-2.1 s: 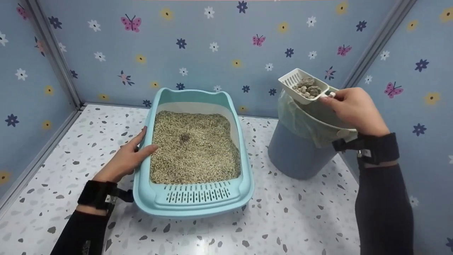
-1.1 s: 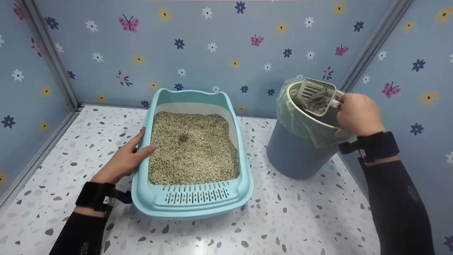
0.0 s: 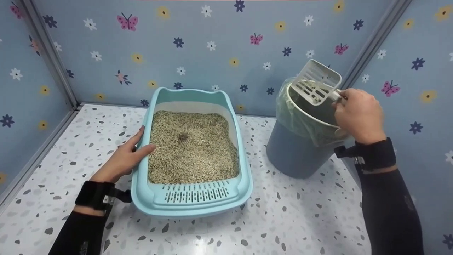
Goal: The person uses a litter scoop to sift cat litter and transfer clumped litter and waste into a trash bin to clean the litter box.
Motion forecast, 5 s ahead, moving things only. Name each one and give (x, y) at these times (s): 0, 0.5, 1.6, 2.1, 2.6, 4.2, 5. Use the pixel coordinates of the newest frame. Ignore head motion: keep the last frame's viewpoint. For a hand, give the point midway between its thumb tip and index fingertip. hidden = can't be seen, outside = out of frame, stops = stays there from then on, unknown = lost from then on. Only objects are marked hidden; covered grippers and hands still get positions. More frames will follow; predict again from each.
white slotted litter scoop: (316, 83) (269, 101) (216, 145) (216, 150) (213, 153) (180, 135) (177, 117)
small dark litter clump: (183, 137) (183, 137) (183, 137) (183, 137) (183, 137) hidden (180, 122)
right hand: (332, 98) (285, 111) (227, 132) (227, 133) (223, 134) (186, 138) (185, 130)

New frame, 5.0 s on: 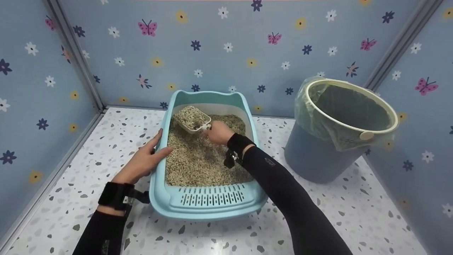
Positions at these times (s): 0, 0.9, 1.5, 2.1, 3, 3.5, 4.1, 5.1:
white slotted litter scoop: (194, 120) (215, 114) (228, 132) (229, 135) (231, 134) (236, 142) (229, 138) (226, 141)
small dark litter clump: (197, 124) (221, 119) (235, 137) (236, 139) (238, 139) (243, 147) (238, 142) (235, 147)
right hand: (202, 132) (229, 125) (245, 142) (246, 144) (249, 143) (254, 147) (252, 146) (250, 149)

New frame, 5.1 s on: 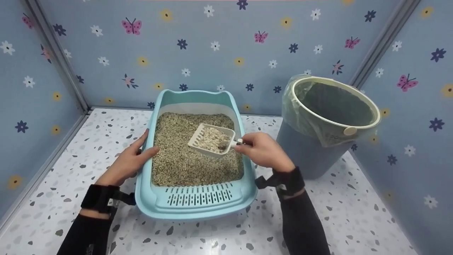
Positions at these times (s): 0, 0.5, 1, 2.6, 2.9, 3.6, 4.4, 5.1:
white slotted litter scoop: (213, 140) (216, 143) (220, 146) (214, 142) (223, 150) (216, 146) (218, 145) (244, 120)
small dark litter clump: (222, 146) (226, 147) (229, 149) (212, 136) (219, 145) (212, 141) (215, 140) (241, 116)

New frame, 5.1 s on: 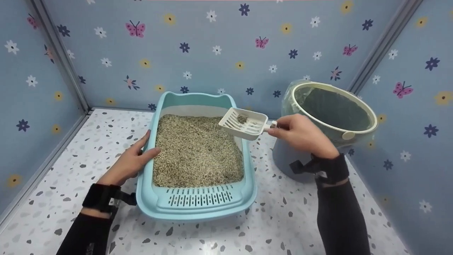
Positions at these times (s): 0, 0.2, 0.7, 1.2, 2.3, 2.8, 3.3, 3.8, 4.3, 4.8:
white slotted litter scoop: (245, 123) (255, 113) (292, 92) (322, 91) (321, 101) (323, 97) (307, 80) (247, 98) (211, 131) (201, 149)
small dark litter clump: (242, 119) (252, 110) (288, 88) (321, 89) hidden hidden hidden hidden hidden hidden
right hand: (266, 132) (278, 123) (311, 106) (335, 102) (340, 109) (344, 111) (322, 96) (264, 111) (223, 137) (210, 154)

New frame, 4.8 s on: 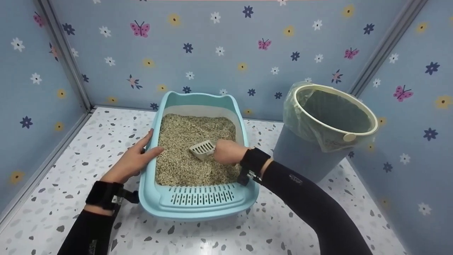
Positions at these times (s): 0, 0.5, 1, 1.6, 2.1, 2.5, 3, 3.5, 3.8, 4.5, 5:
white slotted litter scoop: (203, 149) (210, 155) stops
left hand: (153, 134) (152, 134) (152, 134) (151, 133) (153, 130) (146, 150) (143, 153) (138, 148) (133, 161) (128, 148) (123, 166)
right hand: (212, 154) (216, 139) (245, 133) (239, 140) (242, 145) (242, 142) (240, 139) (244, 146) (244, 137) (248, 148) (253, 140)

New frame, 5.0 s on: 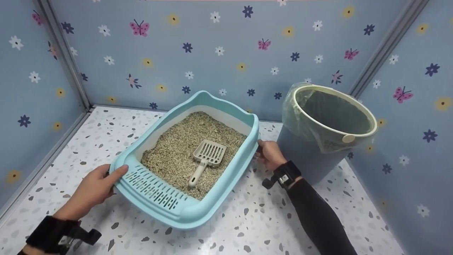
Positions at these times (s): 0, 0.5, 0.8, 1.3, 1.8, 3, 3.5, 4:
left hand: (122, 166) (118, 151) (122, 160) (122, 156) (124, 152) (120, 162) (120, 150) (120, 157)
right hand: (252, 140) (253, 155) (257, 149) (259, 150) (261, 153) (254, 149) (257, 157) (253, 148)

